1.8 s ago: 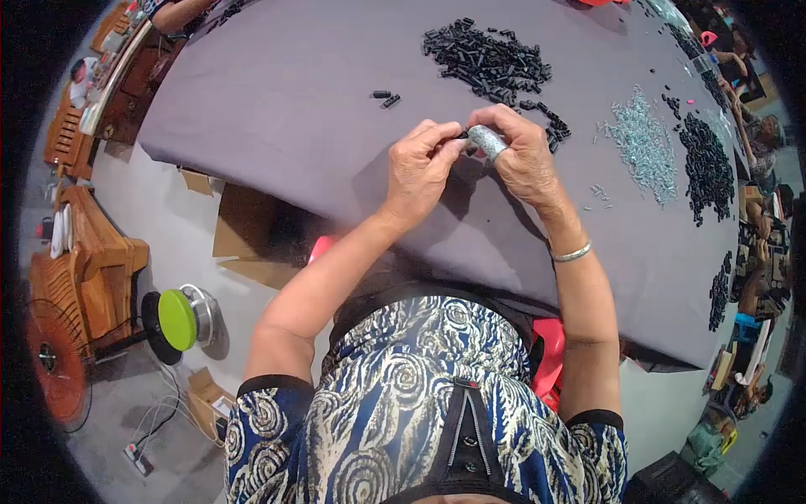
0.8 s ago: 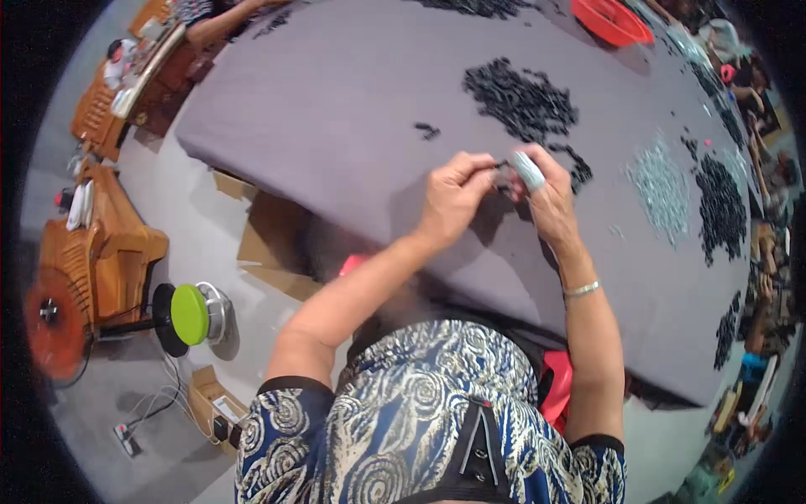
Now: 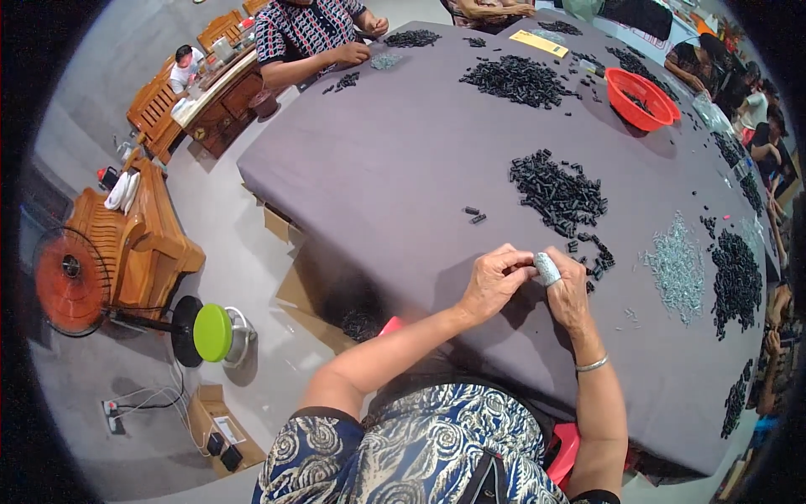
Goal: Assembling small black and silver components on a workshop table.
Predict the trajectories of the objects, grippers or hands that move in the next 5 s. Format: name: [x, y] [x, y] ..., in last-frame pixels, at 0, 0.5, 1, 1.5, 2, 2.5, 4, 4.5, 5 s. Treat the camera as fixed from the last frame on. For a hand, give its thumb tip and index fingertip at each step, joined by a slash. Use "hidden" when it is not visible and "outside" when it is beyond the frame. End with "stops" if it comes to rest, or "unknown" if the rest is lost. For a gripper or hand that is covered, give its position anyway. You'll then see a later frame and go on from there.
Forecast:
black cylindrical plastic part: [529, 265] [538, 268] [541, 281] [539, 273] [466, 205] [468, 217] stops
black cylindrical plastic part: hidden hidden hidden hidden [535, 270] [535, 270] [533, 270] [525, 256] [533, 259]
left hand: [530, 272]/[535, 259] [535, 275]/[542, 263] [543, 293]/[547, 274] [537, 283]/[541, 269] [463, 211]/[463, 200] [460, 210]/[465, 195] [529, 272]/[534, 265] [531, 272]/[537, 250] [532, 269]/[537, 251]
right hand: [541, 261]/[543, 266] [555, 253]/[543, 278] [551, 272]/[537, 294] [561, 258]/[532, 283] [584, 238]/[570, 259] [592, 244]/[583, 258] [568, 263]/[571, 257] [550, 260]/[552, 253] [542, 265]/[548, 249]

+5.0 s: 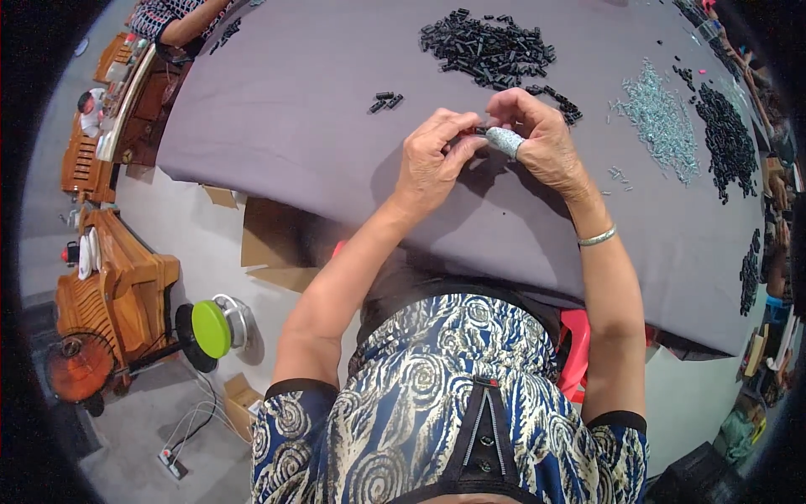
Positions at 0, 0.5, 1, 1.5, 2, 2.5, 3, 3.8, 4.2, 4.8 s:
black cylindrical plastic part: [476, 130] [475, 129] [456, 119] [463, 123] [469, 129] [470, 130] [471, 135] [456, 127] [462, 129] [468, 132]
left hand: [479, 142]/[477, 119] [470, 137]/[474, 125] [453, 126]/[453, 114] [461, 131]/[463, 120] [467, 136]/[470, 124] [468, 139]/[468, 129] [469, 142]/[473, 129] [452, 135]/[454, 121] [456, 136]/[456, 125] [465, 139]/[462, 126]
right hand: [489, 134]/[492, 114] [499, 121]/[497, 108] [491, 155]/[485, 146] [505, 142]/[500, 133] [493, 130]/[495, 125] [503, 124]/[495, 113] [482, 133]/[482, 134] [488, 122]/[480, 109] [595, 116]/[590, 108] [614, 161]/[616, 156]

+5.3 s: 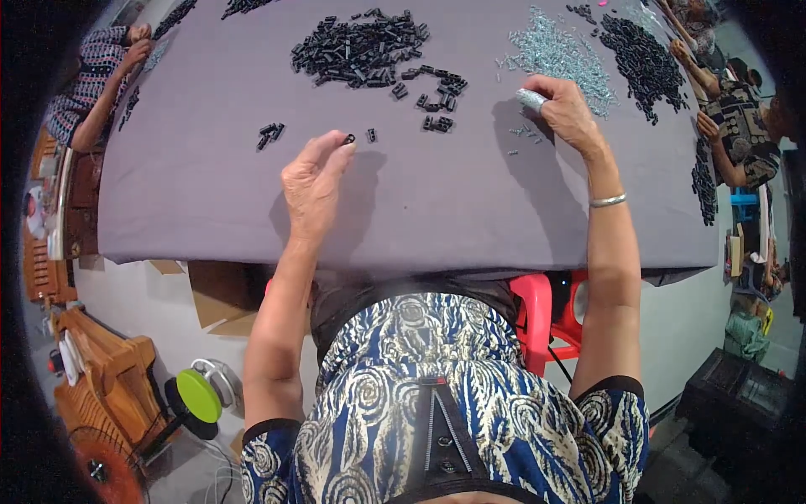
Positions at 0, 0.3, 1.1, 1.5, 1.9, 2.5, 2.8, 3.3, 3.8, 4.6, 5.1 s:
small silver spring: hidden [512, 118] [362, 132] [360, 137] hidden hidden hidden hidden hidden hidden hidden
right hand: [525, 98]/[524, 96] [520, 108]/[528, 106] [368, 120]/[365, 123] [365, 128]/[363, 131] [376, 109]/[374, 110] [389, 133]/[377, 127] [376, 124]/[368, 117] [369, 131]/[368, 130] stops

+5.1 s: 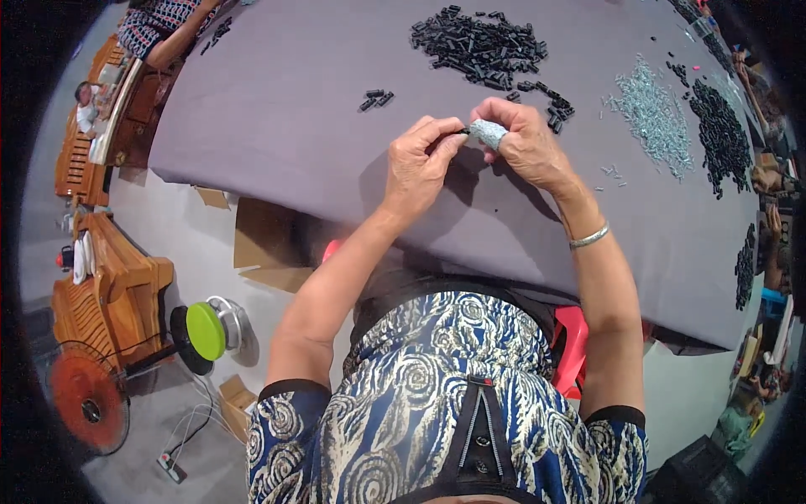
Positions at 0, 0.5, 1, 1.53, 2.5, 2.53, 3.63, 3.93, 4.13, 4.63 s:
black cylindrical plastic part: [462, 131] [455, 125] [463, 122] [490, 157] [354, 92] [351, 91] [365, 91] stops
short black plastic cap: [467, 131] [459, 125] [472, 119] [428, 105] [359, 89] [356, 90] [369, 87] stops
black cylindrical plastic part: hidden hidden hidden hidden hidden hidden hidden hidden [469, 82] [447, 74]
left hand: [461, 139]/[460, 129] [451, 133]/[451, 123] [458, 131]/[462, 119] [487, 168]/[492, 153] [358, 96]/[353, 90] [355, 96]/[351, 89] [432, 94]/[436, 75] [469, 84]/[481, 64] [466, 90]/[473, 75] [436, 99]/[447, 79]
right hand: [478, 127]/[473, 128] [471, 123]/[465, 130] [498, 104]/[469, 128] [506, 145]/[477, 170] [445, 185]/[454, 193] [445, 183]/[454, 191] [420, 224]/[451, 211] stops

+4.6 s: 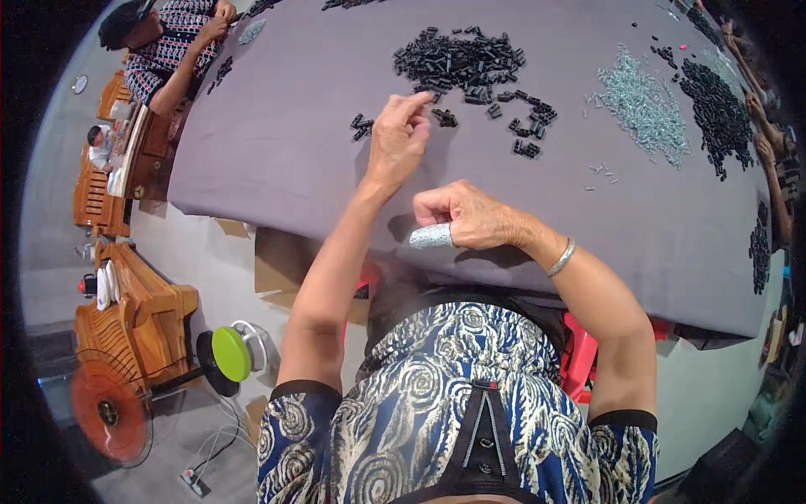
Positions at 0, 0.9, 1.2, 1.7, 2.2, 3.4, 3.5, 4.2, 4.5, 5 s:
black cylindrical plastic part: [432, 97] [458, 142] [460, 162] [464, 171] outside hidden hidden hidden hidden hidden
left hand: [425, 122]/[432, 102] [444, 152]/[452, 137] [452, 169]/[458, 157] [449, 178]/[450, 158] [456, 195]/[456, 181] [464, 199]/[466, 179] [464, 197]/[467, 176] [457, 199]/[465, 174] stops
right hand: [416, 244]/[445, 227] [467, 152]/[478, 153] [480, 155]/[488, 156] [487, 169]/[491, 166] outside [456, 215]/[458, 205] [458, 217]/[465, 206] [452, 213]/[464, 203] stops

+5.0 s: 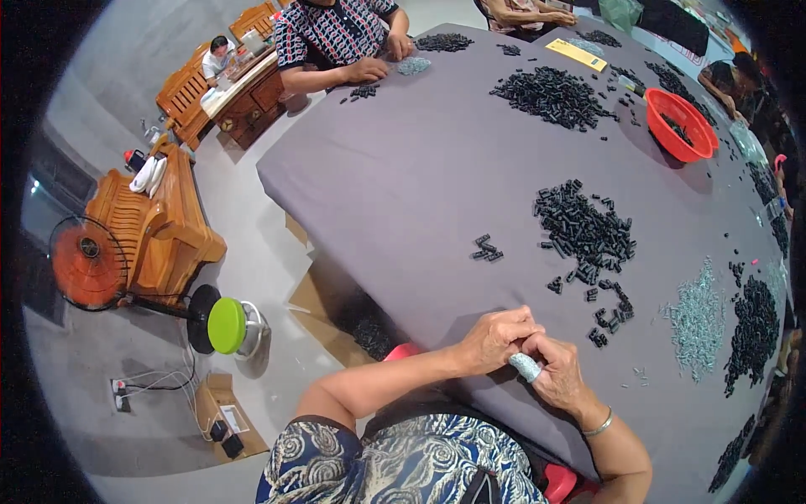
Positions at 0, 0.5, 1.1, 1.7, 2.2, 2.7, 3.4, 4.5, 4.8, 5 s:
left hand: [524, 344]/[540, 332] [519, 343]/[539, 335] [475, 407]/[489, 231] outside unknown
right hand: [511, 360]/[528, 356] [511, 368]/[529, 362] [500, 377]/[522, 365] [501, 373]/[522, 364] [499, 370]/[520, 361] [563, 256]/[563, 243] [586, 259]/[586, 253] [673, 200]/[668, 194] [656, 315]/[659, 309] [621, 330]/[627, 320]

